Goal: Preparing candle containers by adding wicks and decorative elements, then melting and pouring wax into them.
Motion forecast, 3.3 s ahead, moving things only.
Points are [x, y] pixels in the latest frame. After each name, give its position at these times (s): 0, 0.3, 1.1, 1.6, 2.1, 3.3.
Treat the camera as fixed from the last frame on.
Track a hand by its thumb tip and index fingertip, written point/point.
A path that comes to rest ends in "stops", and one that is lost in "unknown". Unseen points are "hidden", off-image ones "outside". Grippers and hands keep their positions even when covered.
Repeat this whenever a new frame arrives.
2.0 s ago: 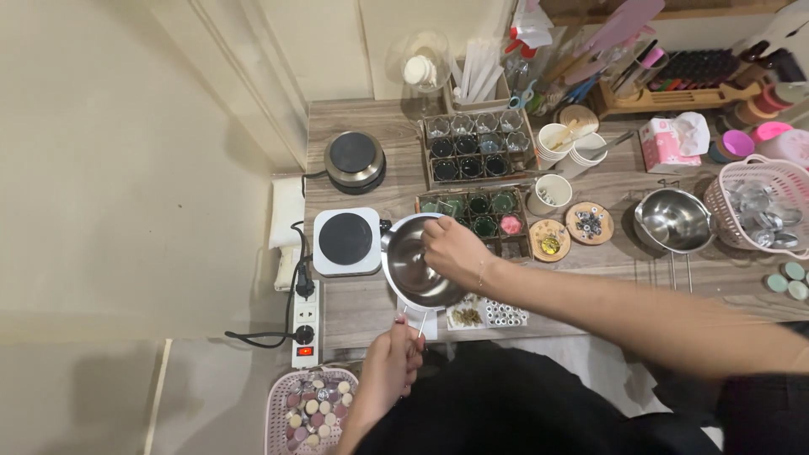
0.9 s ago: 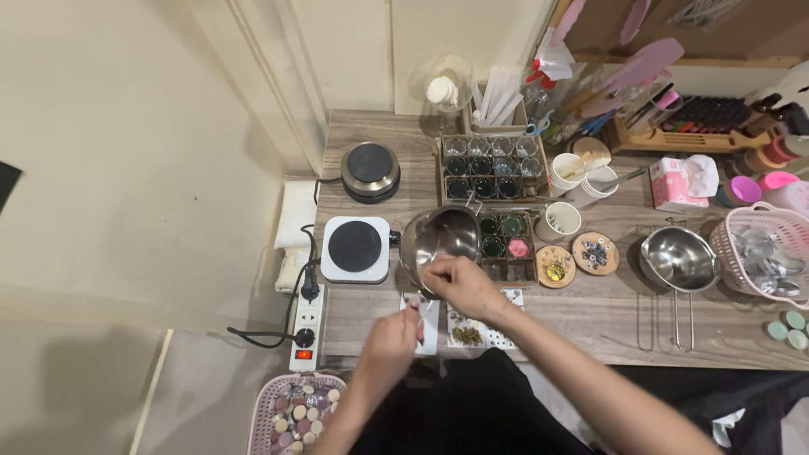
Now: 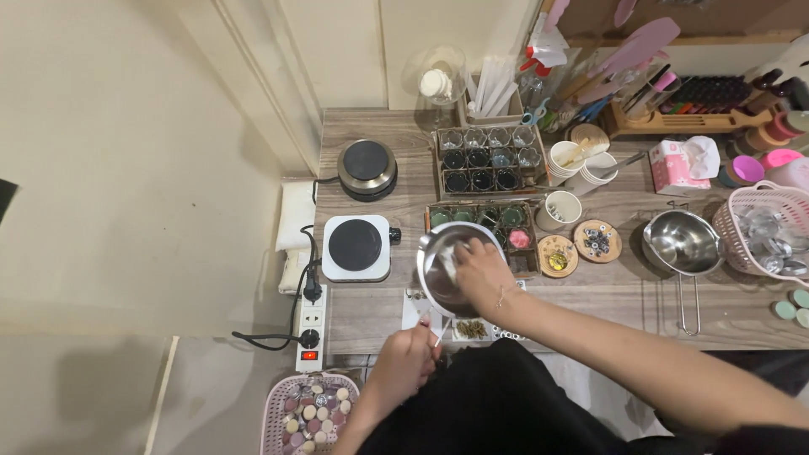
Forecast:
steel melting pot with wire handle: [460, 268] [449, 260] [445, 258] [449, 255] [432, 259] [430, 251]
crumpled white tissue: [450, 259] [435, 248] [435, 264] [437, 284] [423, 274] [421, 289]
left hand: [423, 320]/[430, 360] [415, 312]/[423, 356] [414, 319]/[418, 347] [412, 311]/[420, 345] [406, 321]/[406, 343] [396, 306]/[400, 332]
right hand: [463, 289]/[461, 283] [455, 276]/[451, 268] [445, 262]/[449, 257] [424, 277]/[421, 274] [421, 274]/[415, 281] [420, 286]/[417, 285]

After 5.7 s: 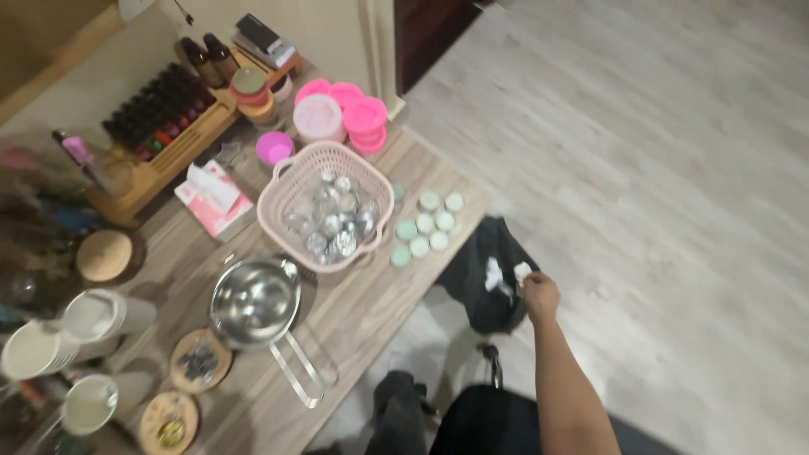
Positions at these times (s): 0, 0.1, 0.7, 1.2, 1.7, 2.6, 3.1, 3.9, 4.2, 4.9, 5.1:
right hand: [527, 278]/[528, 276] [525, 271]/[525, 269] [489, 242]/[495, 241] [434, 313]/[441, 309] [353, 319]/[370, 295] [344, 400]/[347, 385] [302, 388]/[307, 373] [268, 415]/[273, 400] [271, 429]/[279, 409] [229, 389]/[241, 380] [224, 390]/[235, 372]

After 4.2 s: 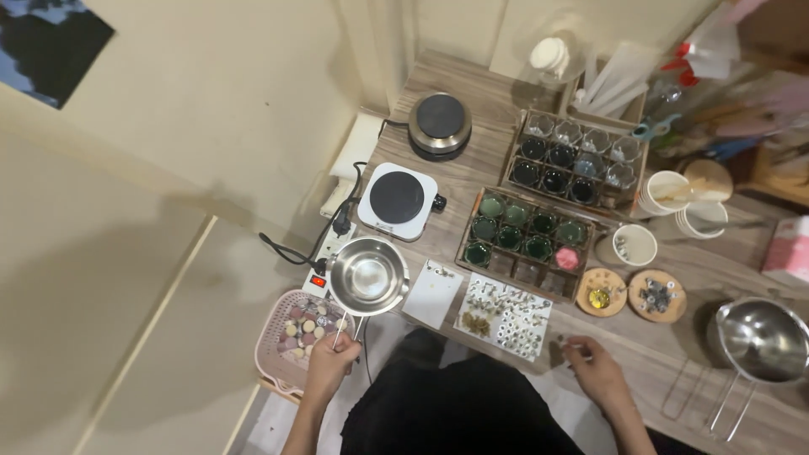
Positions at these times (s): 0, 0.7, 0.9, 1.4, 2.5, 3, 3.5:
steel melting pot with wire handle: [368, 276] [383, 277] [392, 282] stops
cardboard tray of green and pink candle glasses: [526, 245] [526, 245] [526, 245] [526, 251] [525, 256] [528, 254] [586, 187]
left hand: [356, 345]/[348, 356] [364, 343]/[356, 341] [371, 342]/[348, 328] [464, 246]/[458, 236] [464, 253]/[451, 252] [457, 251]/[447, 253] [499, 185]/[488, 184]
right hand: [564, 350]/[566, 344] [575, 301]/[570, 301] [572, 297]/[577, 295] [565, 294]/[574, 284] [578, 291]/[576, 286] [590, 295]/[585, 286] [657, 239]/[658, 223]

